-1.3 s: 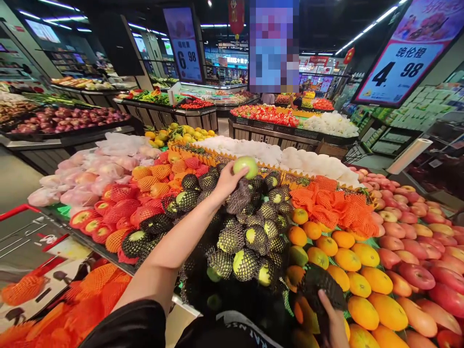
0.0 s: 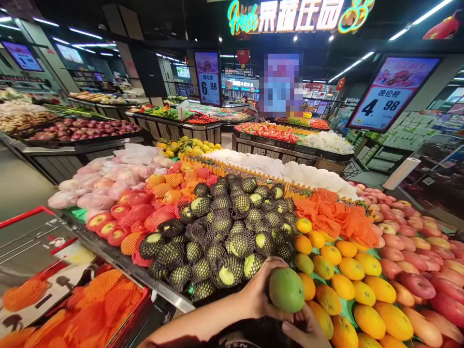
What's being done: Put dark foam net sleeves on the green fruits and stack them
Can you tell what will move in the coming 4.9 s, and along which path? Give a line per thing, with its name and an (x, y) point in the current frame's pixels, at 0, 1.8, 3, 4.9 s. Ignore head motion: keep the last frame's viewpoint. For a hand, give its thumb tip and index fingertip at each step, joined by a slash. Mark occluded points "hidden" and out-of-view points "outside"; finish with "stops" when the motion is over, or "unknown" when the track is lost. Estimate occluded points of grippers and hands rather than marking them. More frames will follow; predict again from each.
green apple: (286, 289) (226, 293) (207, 267) (295, 214)
dark foam net sleeve: hidden outside (205, 271) (294, 214)
left hand: (288, 344)/(284, 267) (215, 302)/(236, 281) unknown
right hand: (283, 325)/(276, 302) (251, 337)/(246, 330) (226, 251)/(229, 251) (289, 216)/(298, 213)

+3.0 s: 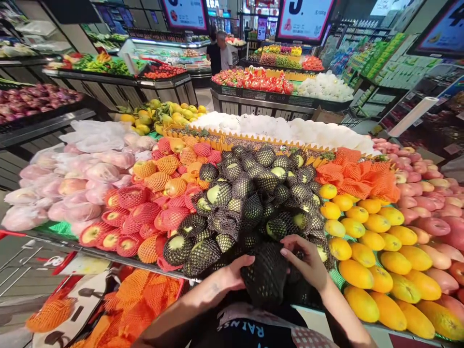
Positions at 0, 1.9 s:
green apple: (265, 271) (330, 185)
dark foam net sleeve: (265, 276) (329, 185)
right hand: (282, 250)/(281, 246) (325, 189)/(333, 183)

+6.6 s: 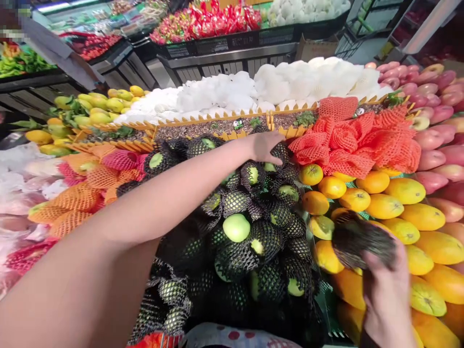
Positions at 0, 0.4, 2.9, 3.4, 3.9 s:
green apple: (362, 243) (267, 184) hidden hidden hidden
dark foam net sleeve: (360, 242) (266, 184) hidden hidden hidden
green apple: (236, 227) (236, 227) outside outside outside
left hand: (281, 166)/(286, 141) (134, 265)/(160, 243) outside outside outside
right hand: (357, 244)/(369, 225) (263, 195)/(266, 174) unknown

